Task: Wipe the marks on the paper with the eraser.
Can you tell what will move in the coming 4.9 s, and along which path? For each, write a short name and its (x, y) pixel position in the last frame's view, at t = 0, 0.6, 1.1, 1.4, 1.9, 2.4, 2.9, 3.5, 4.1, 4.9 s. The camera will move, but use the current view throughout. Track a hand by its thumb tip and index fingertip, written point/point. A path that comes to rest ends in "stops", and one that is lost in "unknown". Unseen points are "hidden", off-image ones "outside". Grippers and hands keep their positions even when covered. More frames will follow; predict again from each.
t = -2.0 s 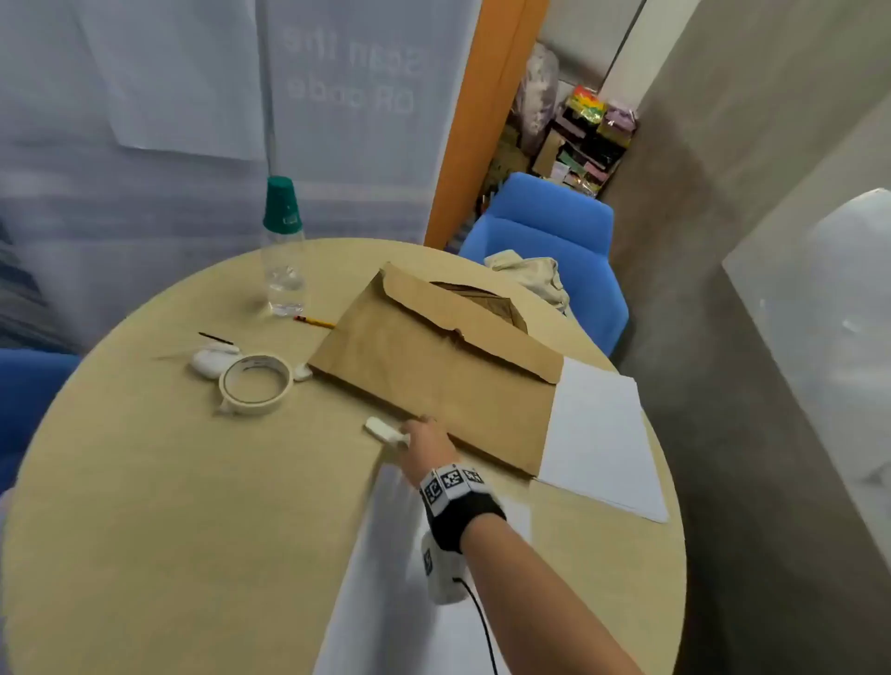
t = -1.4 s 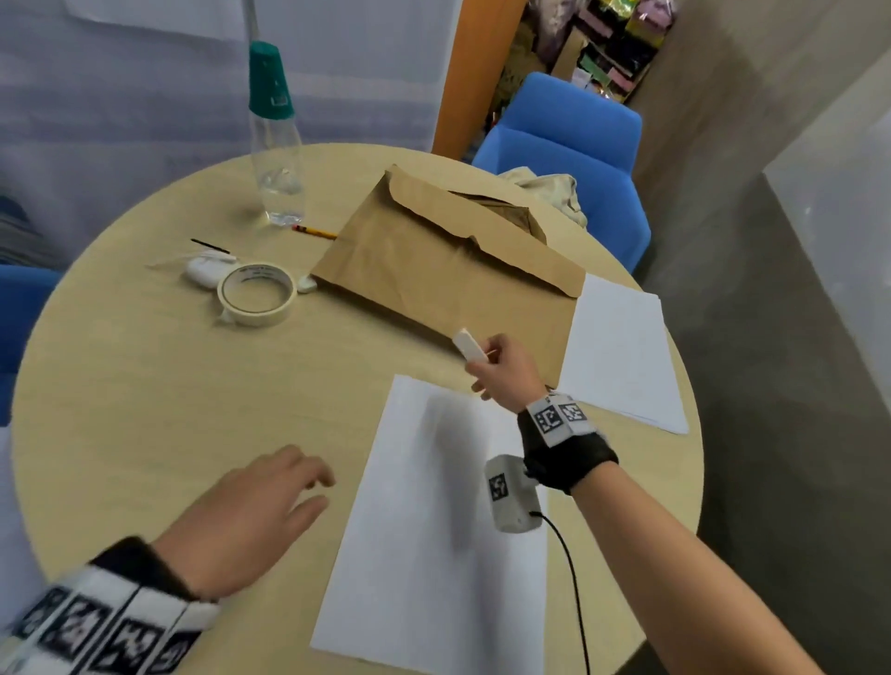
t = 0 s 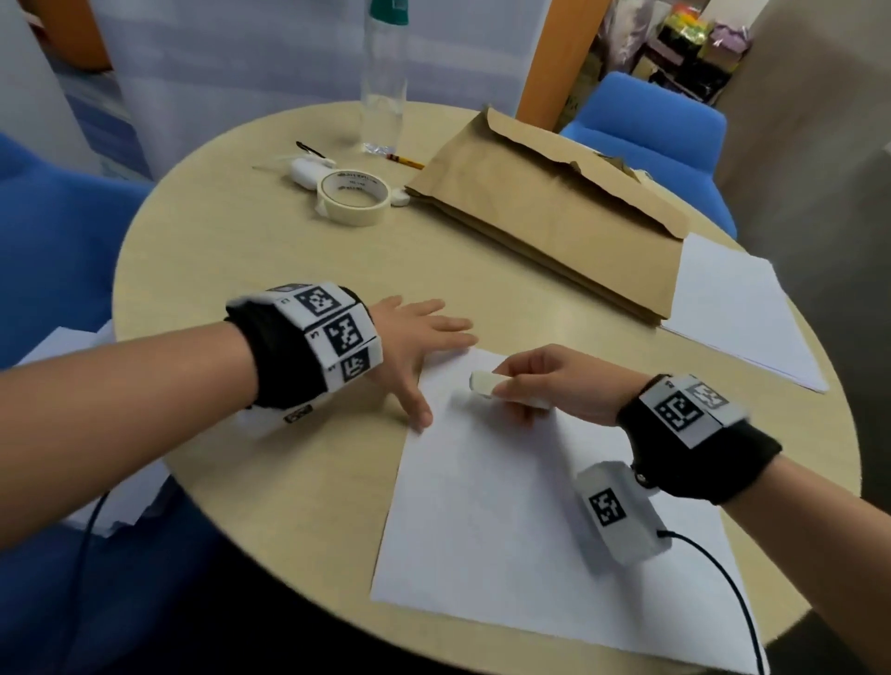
white stick eraser: (490, 384) (470, 363) (441, 425) (453, 387) (435, 450) (471, 386) (487, 381) (488, 415) (468, 399) (501, 364)
white paper sheet with faint marks: (550, 508) (549, 474) (539, 483) (537, 485) (543, 492) (546, 505) (545, 505) (542, 508) (544, 515) (548, 520)
left hand: (432, 427)/(475, 329) (423, 470)/(457, 347) (422, 484)/(456, 347) (414, 491)/(456, 347) (412, 498)/(457, 353) (412, 498)/(459, 353) (412, 474)/(472, 350) (463, 453)/(484, 346) stops
right hand: (486, 394)/(488, 406) (463, 358)/(497, 388) (431, 424)/(480, 443) (446, 387)/(476, 408) (432, 450)/(477, 460) (462, 383)/(499, 395) (475, 380)/(506, 400) (478, 413)/(493, 425) (469, 392)/(483, 408) (499, 364)/(511, 381)

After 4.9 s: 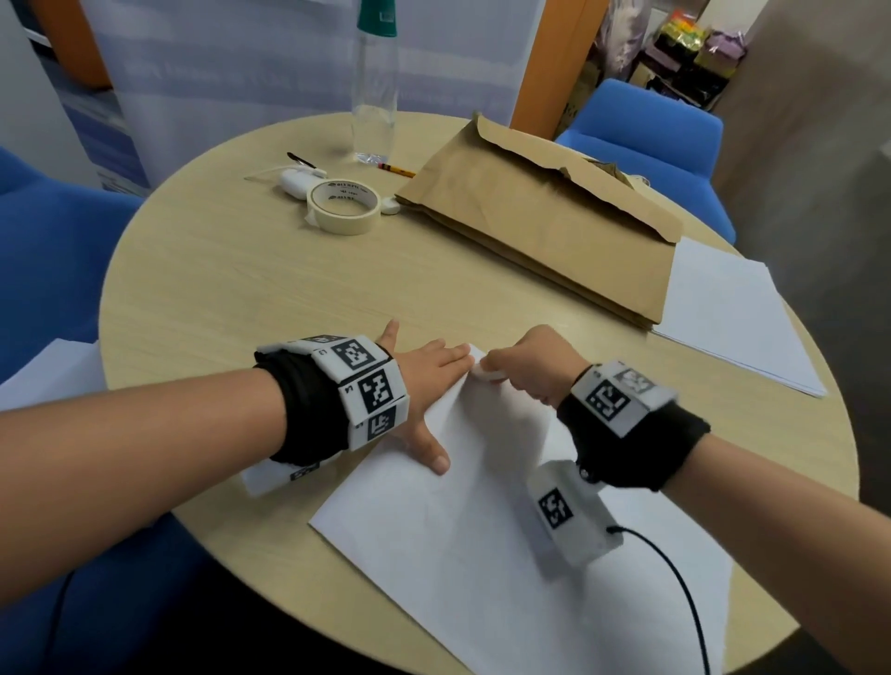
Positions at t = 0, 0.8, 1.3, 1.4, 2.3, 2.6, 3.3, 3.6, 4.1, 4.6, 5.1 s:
white stick eraser: (486, 370) (491, 395) (470, 432) (488, 392) (520, 414) (527, 385) (487, 388) (473, 458) (486, 411) (477, 450) (499, 468)
white paper sheet with faint marks: (522, 529) (520, 522) (519, 522) (521, 523) (534, 516) (568, 475) (562, 474) (564, 474) (565, 474) stops
left hand: (446, 468)/(472, 349) (456, 475)/(483, 356) (449, 487)/(479, 355) (449, 487)/(481, 356) (465, 476)/(474, 347) (457, 438)/(478, 360) (448, 497)/(476, 356) (446, 498)/(475, 356) (446, 498)/(475, 356) (448, 498)/(475, 355) (442, 474)/(471, 368)
right hand: (485, 371)/(497, 387) (484, 390)/(501, 415) (458, 429)/(487, 452) (480, 389)/(495, 401) (500, 402)/(521, 434) (522, 377)/(531, 403) (478, 384)/(490, 394) (458, 452)/(474, 465) (466, 411)/(477, 422) (461, 446)/(490, 477) (498, 468)/(509, 482)

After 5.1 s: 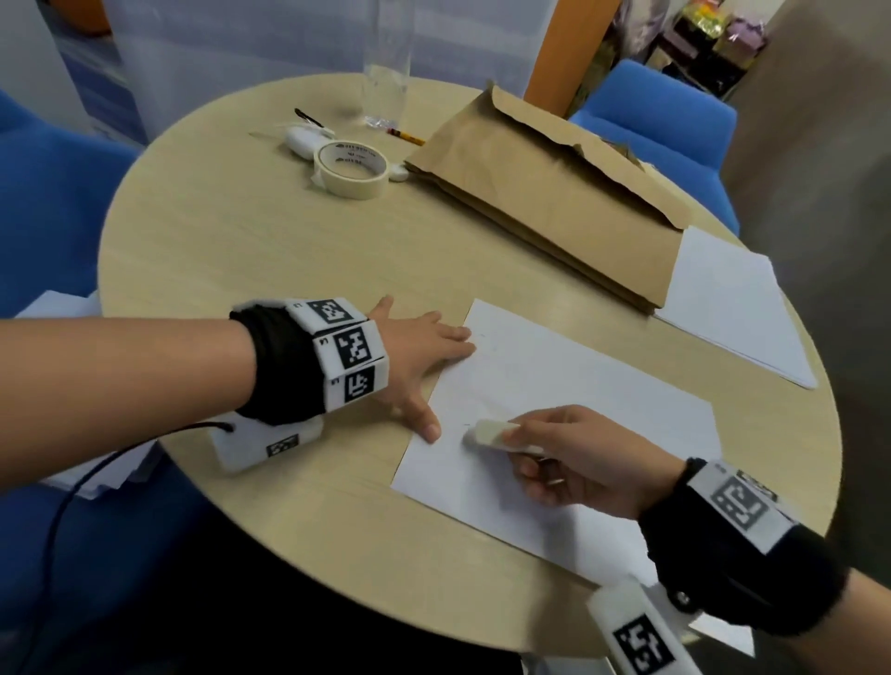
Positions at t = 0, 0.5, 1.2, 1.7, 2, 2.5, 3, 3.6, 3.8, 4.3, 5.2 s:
white stick eraser: (498, 436) (464, 424) (468, 398) (468, 429) (466, 459) (478, 398) (481, 451) (484, 368) (478, 365) (513, 323) (598, 366)
white paper sheet with faint marks: (568, 448) (564, 447) (567, 449) (568, 456) (568, 456) (570, 455) (570, 458) (574, 458) (572, 445) (574, 446) (584, 457)
left hand: (441, 439)/(473, 339) (428, 463)/(473, 332) (426, 464)/(473, 330) (422, 466)/(473, 331) (424, 467)/(472, 332) (422, 469)/(472, 335) (425, 469)/(473, 334) (426, 466)/(473, 332) (428, 459)/(469, 326) (431, 462)/(472, 328) (464, 432)/(448, 335)
right hand: (497, 436)/(508, 449) (448, 422)/(461, 443) (457, 398)/(466, 425) (455, 423)/(462, 432) (463, 464)/(448, 460) (459, 406)/(455, 401) (474, 464)/(467, 463) (475, 368)/(487, 373) (473, 362)/(491, 376) (520, 314)/(526, 333) (602, 349)/(599, 374)

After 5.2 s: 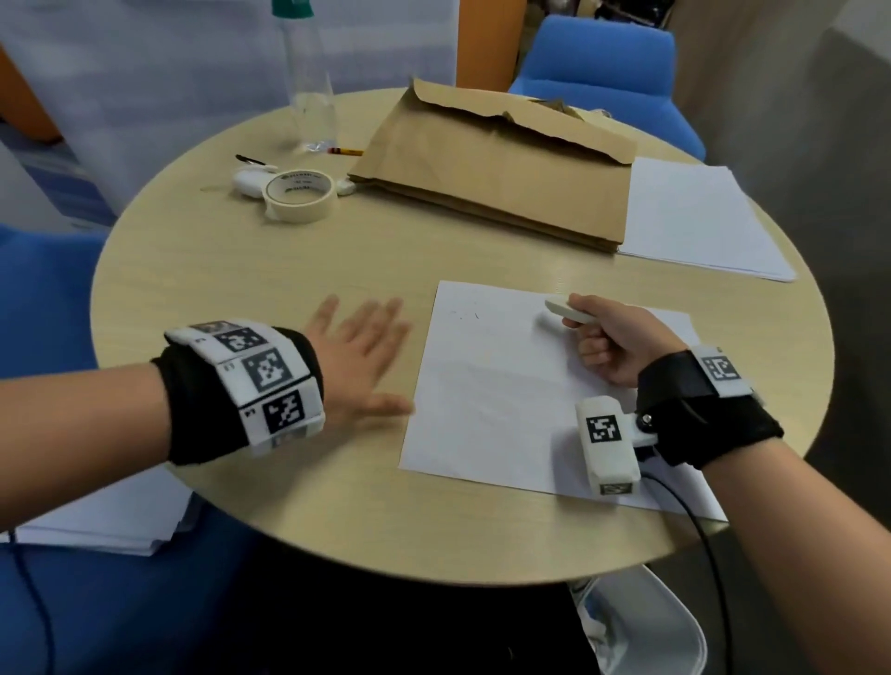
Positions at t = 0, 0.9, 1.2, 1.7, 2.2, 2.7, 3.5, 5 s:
white stick eraser: (567, 312) (576, 320) (582, 324) (586, 324) (505, 317) (521, 331) (512, 329) (491, 369)
left hand: (428, 395)/(416, 320) (459, 329)/(427, 271) (453, 314)/(445, 276) (486, 299)/(477, 294) (483, 405)/(494, 303) (485, 409)/(489, 299) (486, 409)/(490, 298) (484, 419)/(496, 302)
right hand: (567, 296)/(568, 319) (578, 304)/(580, 328) (583, 308)/(585, 332) (583, 309)/(574, 328) (506, 315)/(532, 332) (518, 323)/(543, 326) (508, 320)/(524, 326) (484, 361)/(506, 369)

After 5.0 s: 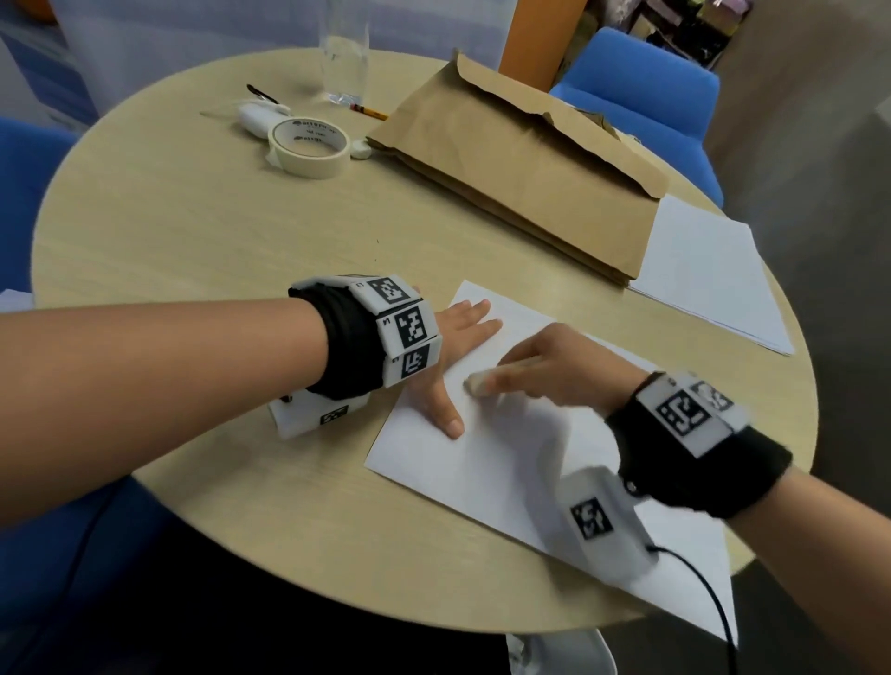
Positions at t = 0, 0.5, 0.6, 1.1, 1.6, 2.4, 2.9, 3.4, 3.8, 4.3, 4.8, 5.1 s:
white stick eraser: (476, 384) (504, 345) (491, 375) (485, 386) (498, 368) (481, 422) (477, 390) (579, 348) (581, 352) (552, 336) (488, 327) (500, 323)
white paper sheet with faint marks: (551, 434) (550, 436) (551, 436) (550, 438) (550, 439) (552, 438) (550, 435) (558, 455) (538, 449) (526, 444) stops
left hand: (456, 434)/(495, 311) (456, 435)/(497, 312) (456, 434)/(496, 311) (452, 437)/(496, 313) (443, 444)/(495, 314) (444, 441)/(495, 312) (441, 444)/(496, 312) (460, 386)/(526, 312) (482, 410)/(475, 320) (462, 410)/(479, 294) stops
right hand: (471, 374)/(491, 388) (493, 339)/(504, 347) (472, 375)/(487, 385) (468, 386)/(481, 391) (477, 368)/(486, 374) (461, 420)/(481, 442) (466, 386)/(479, 401) (584, 340)/(567, 355) (589, 339)/(574, 368) (550, 325)/(589, 332) (481, 324)/(497, 338) (489, 318)/(513, 339)

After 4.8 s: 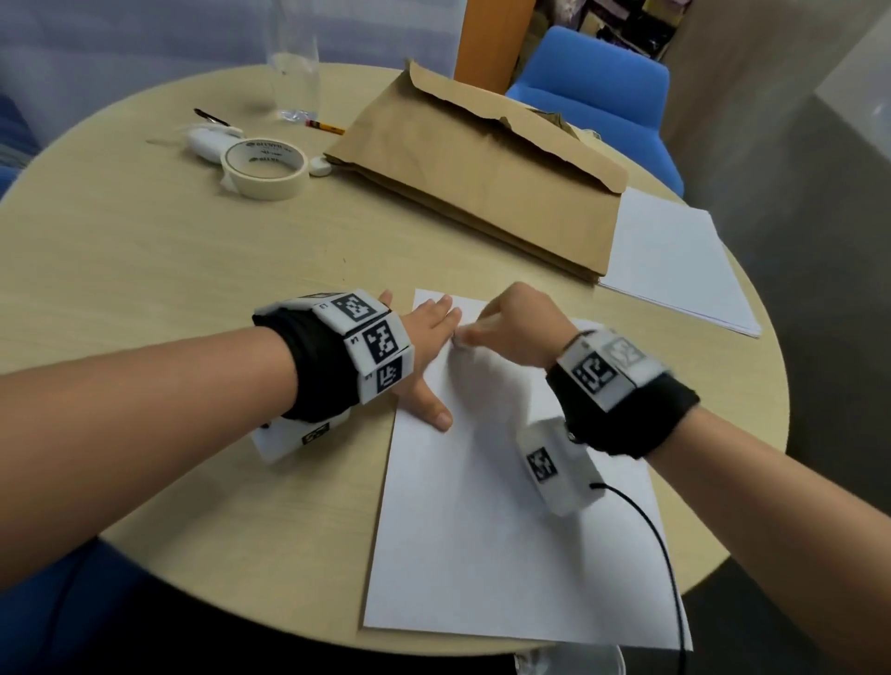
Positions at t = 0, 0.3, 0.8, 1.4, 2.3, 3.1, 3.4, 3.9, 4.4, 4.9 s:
white stick eraser: (464, 338) (475, 333) (466, 377) (477, 338) (500, 385) (586, 384) (518, 346) (508, 379) (499, 366) (511, 413)
white paper sheet with faint marks: (512, 452) (512, 452) (510, 457) (508, 458) (506, 467) (434, 460) (423, 458) (421, 451) stops
left hand: (449, 424)/(456, 303) (449, 424)/(456, 303) (446, 427)/(456, 304) (443, 428)/(463, 305) (439, 430)/(465, 310) (437, 376)/(460, 327) (446, 425)/(477, 312) (436, 424)/(476, 312) stops
right hand: (456, 335)/(474, 348) (464, 329)/(489, 349) (449, 383)/(469, 390) (462, 342)/(469, 335) (481, 400)/(478, 389) (577, 370)/(576, 380) (520, 332)/(510, 336) (511, 364)/(488, 372) (504, 358)/(484, 361) (511, 411)/(492, 415)

